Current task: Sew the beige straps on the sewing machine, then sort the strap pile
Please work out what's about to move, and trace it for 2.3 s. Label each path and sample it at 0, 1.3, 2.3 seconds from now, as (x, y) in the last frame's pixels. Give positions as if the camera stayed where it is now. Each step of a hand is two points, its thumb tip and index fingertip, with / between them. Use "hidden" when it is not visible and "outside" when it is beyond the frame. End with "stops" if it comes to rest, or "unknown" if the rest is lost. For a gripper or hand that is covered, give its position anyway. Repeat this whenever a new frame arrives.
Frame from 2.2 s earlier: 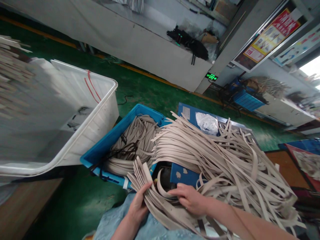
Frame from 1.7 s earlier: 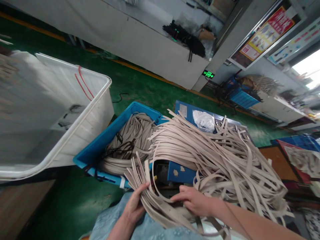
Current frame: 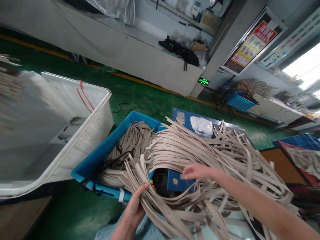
thick bundle of beige straps: (162, 209) (167, 208) (165, 201)
left hand: (149, 185)/(149, 185) (153, 182)/(154, 179) (158, 177)/(160, 169)
right hand: (187, 177)/(184, 176) (205, 209)/(198, 211) (181, 178)/(176, 180)

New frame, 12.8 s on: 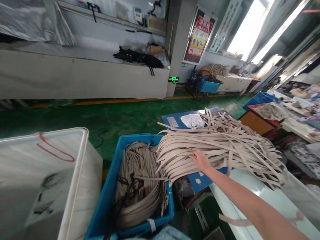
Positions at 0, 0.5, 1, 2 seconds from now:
right hand: (194, 157)/(193, 157) (181, 149)/(180, 146) (184, 163)/(181, 160) (183, 153)/(183, 155)

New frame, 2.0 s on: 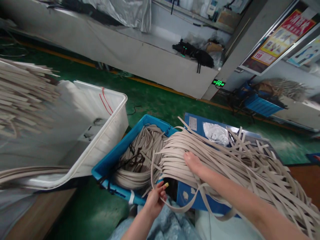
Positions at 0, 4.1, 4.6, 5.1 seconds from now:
bundle of beige straps: (175, 209) (167, 227) (166, 213) (170, 216)
left hand: (163, 188)/(162, 182) (156, 191)/(156, 198) (149, 199)/(145, 208) (157, 194)/(154, 200)
right hand: (185, 157)/(184, 159) (150, 191)/(149, 197) unknown

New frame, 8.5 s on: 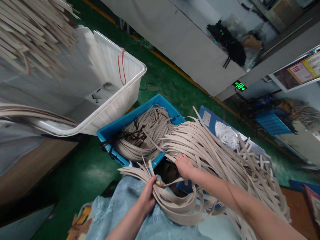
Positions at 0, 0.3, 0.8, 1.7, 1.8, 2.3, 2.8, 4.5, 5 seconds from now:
bundle of beige straps: (170, 204) (170, 203) (170, 200) (168, 202) (168, 199) (170, 195) (171, 190) (171, 193) (170, 190)
left hand: (160, 176)/(156, 180) (159, 176)/(152, 182) (158, 173)/(153, 178) (159, 174)/(159, 175) (161, 172)/(160, 173) unknown
right hand: (177, 167)/(175, 165) (179, 160)/(176, 162) (178, 161)/(175, 155) (168, 169)/(169, 164) (166, 179)/(168, 174) (189, 144)/(187, 141) (189, 145)/(188, 143) (169, 173)/(172, 174) unknown

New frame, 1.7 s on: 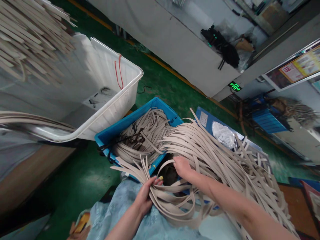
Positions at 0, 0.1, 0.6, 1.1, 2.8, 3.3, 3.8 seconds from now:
bundle of beige straps: (167, 204) (167, 201) (168, 196) (170, 191) (169, 195) (168, 191) (172, 191)
right hand: (166, 171)/(168, 165) (165, 181)/(167, 176) (187, 145)/(185, 142) (186, 146)/(186, 144) (168, 175)/(170, 176) unknown

